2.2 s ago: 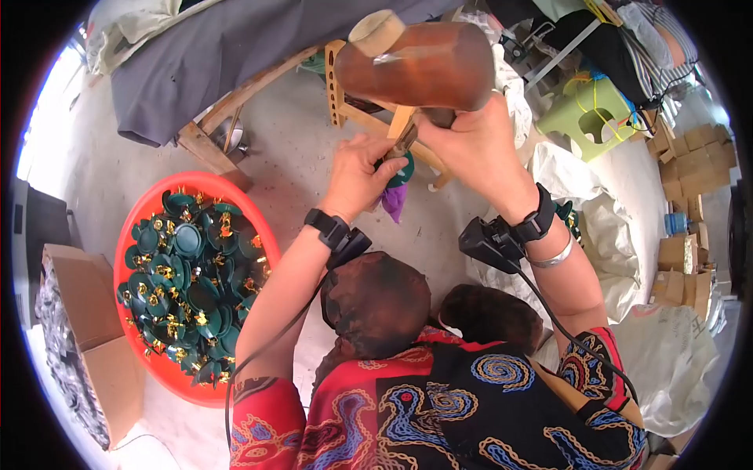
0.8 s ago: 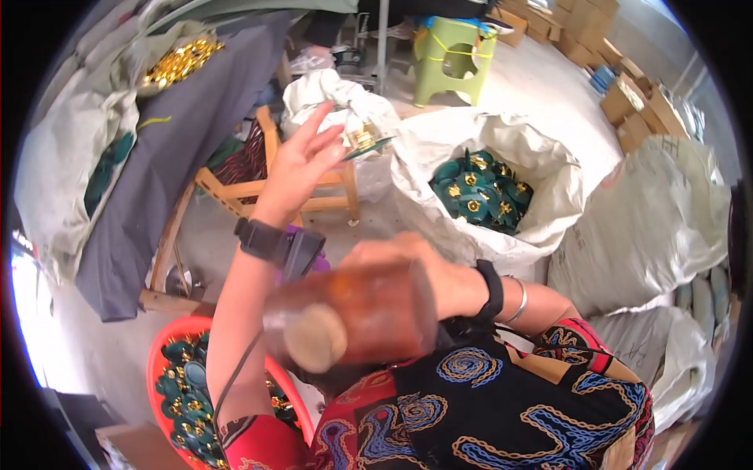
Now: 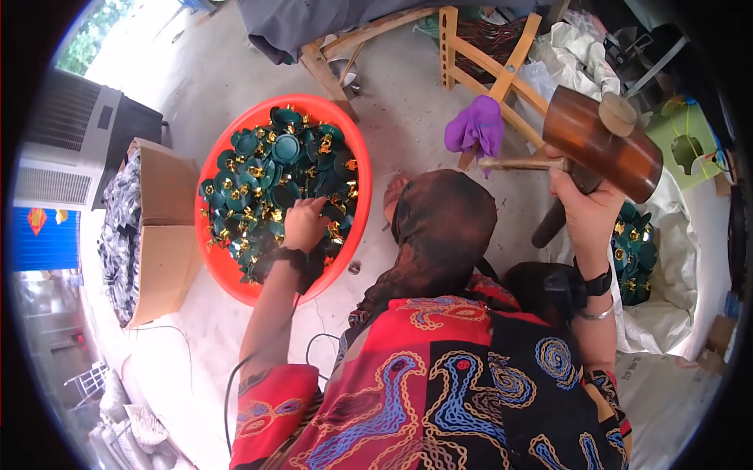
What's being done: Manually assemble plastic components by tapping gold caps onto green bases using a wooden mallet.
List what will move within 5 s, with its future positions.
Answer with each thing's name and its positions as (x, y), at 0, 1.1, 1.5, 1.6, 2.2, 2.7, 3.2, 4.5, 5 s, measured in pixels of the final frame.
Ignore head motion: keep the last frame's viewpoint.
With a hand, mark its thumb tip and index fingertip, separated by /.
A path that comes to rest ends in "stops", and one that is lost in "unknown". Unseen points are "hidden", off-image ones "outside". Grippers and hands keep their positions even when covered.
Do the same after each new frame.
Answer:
brown mallet: (601, 146) (531, 28) outside hidden (502, 25) (571, 220) (620, 203) (609, 62) (532, 22)
wooden punch stick: (520, 163) (502, 80) (505, 82) (509, 81) (499, 92) (529, 133) (557, 180) (541, 83) (506, 75)
green base with gold cap: hidden (486, 113) (499, 118) (499, 117) (502, 119) (602, 113) hidden hidden hidden
left hand: (325, 219)/(323, 203) (469, 99)/(465, 90) (499, 112)/(494, 102) (499, 111)/(495, 102) (501, 113)/(498, 102) (589, 93)/(591, 73) (349, 98)/(346, 85) (476, 109)/(481, 101) (478, 111)/(481, 102)
right hand: (557, 171)/(573, 132) (525, 68)/(520, 48) (562, 40)/(570, 20) unknown

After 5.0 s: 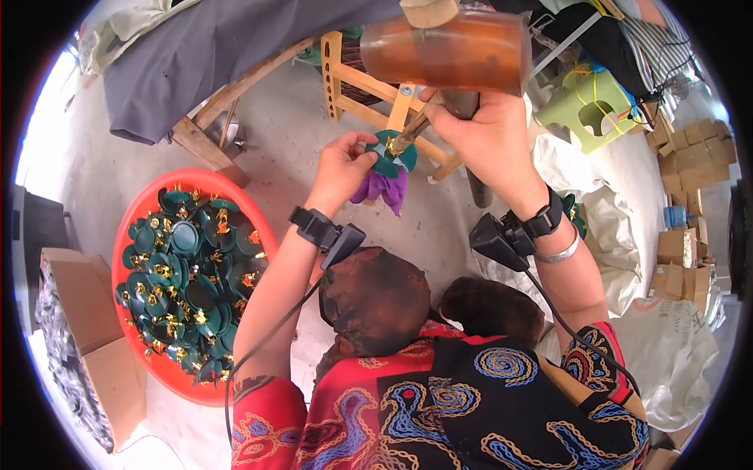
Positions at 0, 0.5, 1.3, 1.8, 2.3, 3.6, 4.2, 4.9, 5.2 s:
brown mallet: (445, 53) (604, 10) (394, 112) (456, 304) (459, 259) hidden (520, 219) (470, 217) (464, 208)
wooden punch stick: (413, 127) (412, 120) hidden hidden hidden hidden (474, 236) (444, 252) (439, 246)
green base with gold cap: (392, 154) (404, 166) (506, 149) (567, 143) hidden hidden hidden hidden hidden
left hand: (377, 155)/(379, 143) (410, 155)/(400, 148) (386, 167)/(383, 162) (558, 115)/(553, 79) unknown
right hand: (436, 103)/(433, 83) (556, 42)/(570, 39) (407, 158)/(419, 108) (475, 289)/(494, 259) (469, 270)/(483, 243) (446, 276)/(461, 247) (496, 241)/(513, 209) (462, 242)/(469, 216) (457, 235)/(461, 212)

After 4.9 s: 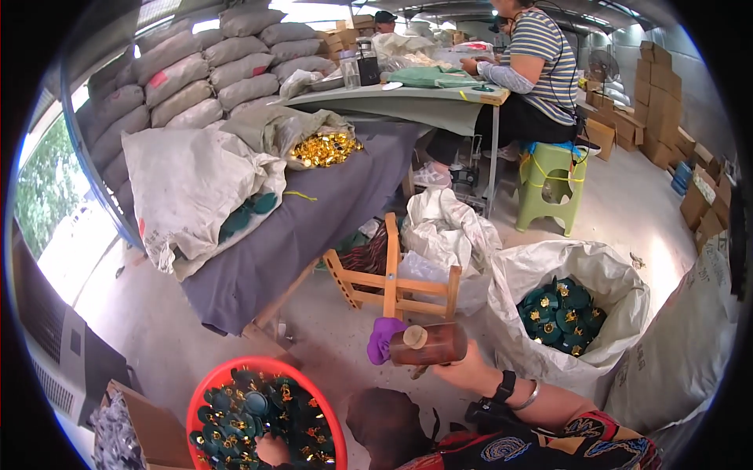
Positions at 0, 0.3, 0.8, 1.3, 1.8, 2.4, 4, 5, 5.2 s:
brown mallet: (428, 344) (426, 340) (438, 334) (442, 332) (433, 263) (376, 279) (388, 319) (468, 333) (462, 334)
wooden punch stick: (419, 371) (418, 370) (424, 365) (425, 365) (396, 307) (379, 315) hidden (431, 381) (427, 381)
left hand: (279, 440)/(270, 438) (284, 438)/(278, 433) (284, 432)/(279, 429) (278, 425)/(269, 421) (379, 332)/(374, 316) (391, 324)/(385, 313) (370, 318)/(368, 310) (271, 447)/(265, 443) (279, 452)/(268, 454)
right hand: (430, 362)/(426, 344) (430, 359)/(425, 344) (438, 356)/(432, 338) (440, 350)/(438, 332) (413, 294)/(412, 281) (382, 300)/(378, 288) (405, 329)/(405, 300) (443, 360)/(444, 338) (439, 361)/(439, 344)

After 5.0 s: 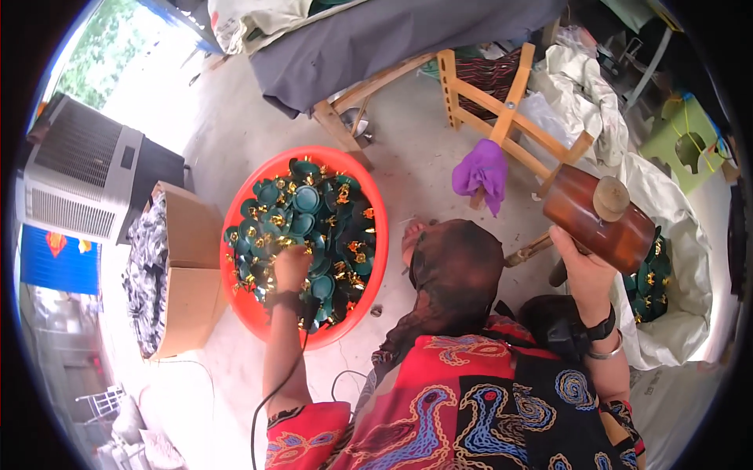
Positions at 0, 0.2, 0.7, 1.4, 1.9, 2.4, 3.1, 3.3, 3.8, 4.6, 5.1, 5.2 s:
brown mallet: (598, 219) (589, 214) (631, 177) (523, 92) (574, 18) (544, 54) (537, 250) (545, 244) (585, 222) (621, 165) (532, 85) (524, 86)
wooden punch stick: (528, 250) (522, 247) (552, 192) (500, 135) (510, 130) (512, 134) (511, 173) (510, 188) (506, 226) (538, 179) (503, 133) (499, 133)
green base with gold cap: hidden hidden (369, 186) (495, 157) (499, 162) (499, 160) (670, 213) hidden hidden hidden hidden hidden
green base with gold cap: hidden hidden hidden hidden hidden hidden hidden hidden hidden (460, 152) (499, 159) (498, 159)
left hand: (305, 255)/(300, 249) (311, 263)/(299, 262) (372, 191)/(362, 181) (497, 162)/(492, 146) (500, 155)/(496, 142) (498, 154)/(496, 143) (603, 122)/(601, 78) (418, 134)/(415, 115) (347, 251)/(343, 240) (453, 160)/(455, 142) (492, 156)/(496, 136) (494, 155)/(495, 136)
right hand: (555, 233)/(570, 206) (547, 231)/(558, 209) (581, 194)/(593, 172) (512, 118)/(516, 92) (558, 71)/(578, 57) (543, 105)/(549, 96) (535, 258)/(531, 223) (540, 274)/(545, 245) (545, 243)/(557, 216) (572, 184)/(584, 160) (519, 111)/(520, 90) (514, 112)/(514, 94)

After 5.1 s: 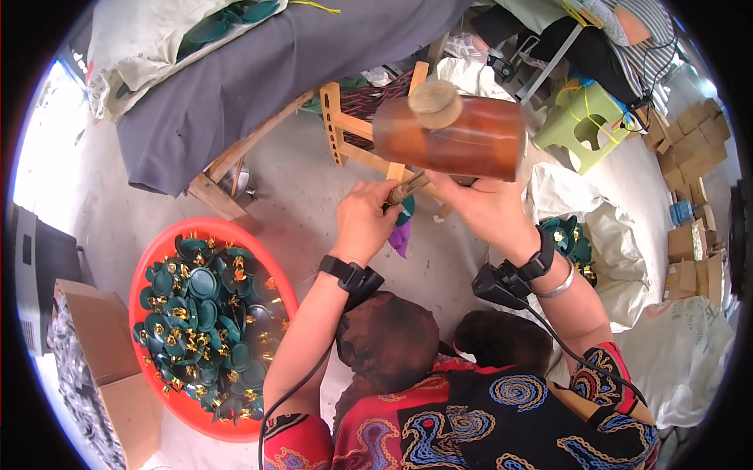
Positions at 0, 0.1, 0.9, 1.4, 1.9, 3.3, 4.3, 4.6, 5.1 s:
brown mallet: (449, 136) (440, 137) (480, 82) (490, 275) (527, 298) (509, 149) (465, 117) (447, 89) (503, 303)
wooden punch stick: (409, 187) (405, 189) (410, 180) hidden hidden (434, 191) (403, 177) (407, 174) (434, 216)
green base with gold cap: (404, 209) (403, 210) (402, 209) (402, 180) hidden hidden hidden hidden hidden
green base with gold cap: hidden hidden hidden hidden hidden (391, 204) (401, 206) (399, 208) (432, 168)
left hand: (395, 207)/(396, 184) (397, 205)/(396, 185) (401, 203)/(398, 192) (412, 184)/(413, 168) (334, 196)/(330, 175) (388, 208)/(386, 185) (392, 200)/(388, 187) (395, 202)/(393, 190) (430, 166)/(429, 145)
right hand: (434, 169)/(435, 144) (428, 171)/(427, 150) (475, 154)/(477, 125) (469, 294)/(478, 261) (495, 315)/(505, 289) (472, 183)/(480, 151) (491, 160)/(495, 145) (449, 148)/(442, 110) (474, 319)/(494, 272)

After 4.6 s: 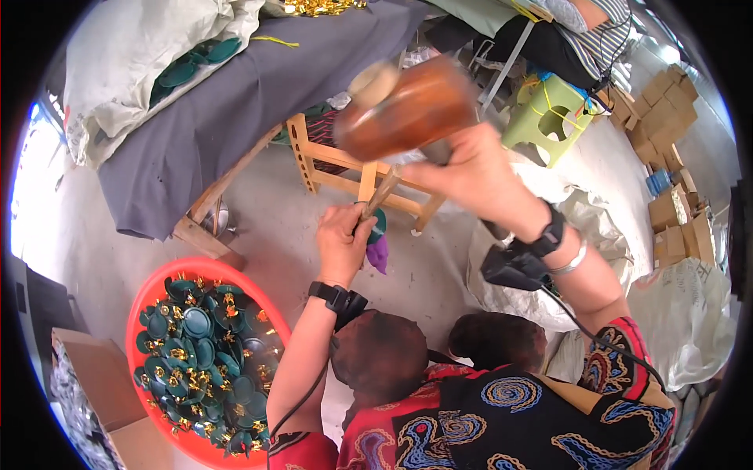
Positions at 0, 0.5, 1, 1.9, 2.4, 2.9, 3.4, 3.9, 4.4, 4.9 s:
brown mallet: (406, 109) (485, 301) (520, 289) (501, 247) (492, 178) (388, 145) (444, 126) (388, 147) (437, 311) (485, 254)
wooden punch stick: (380, 193) (410, 230) (450, 281) (429, 271) (406, 212) (375, 201) (376, 191) (378, 201) (397, 247) (417, 295)
green base with gold cap: (376, 226) (404, 184) hidden hidden hidden hidden hidden hidden hidden hidden
green base with gold cap: hidden hidden hidden hidden (378, 227) (380, 222) (376, 221) (378, 221) (557, 221) hidden
left hand: (372, 221)/(369, 209) (401, 182)/(398, 162) (261, 254)/(255, 240) (262, 327)/(251, 320) (367, 223)/(372, 199) (377, 217)/(369, 196) (371, 214)/(368, 203) (375, 218)/(372, 201) (466, 148)/(452, 110) (228, 393)/(219, 383)
right hand: (413, 164)/(404, 130) (460, 320)/(472, 272) (483, 311)/(497, 274) (467, 272)/(472, 248) (446, 209)/(453, 181) (396, 181)/(388, 163) (465, 158)/(465, 139) (400, 185)/(398, 162) (428, 332)/(436, 293) (455, 286)/(460, 263)

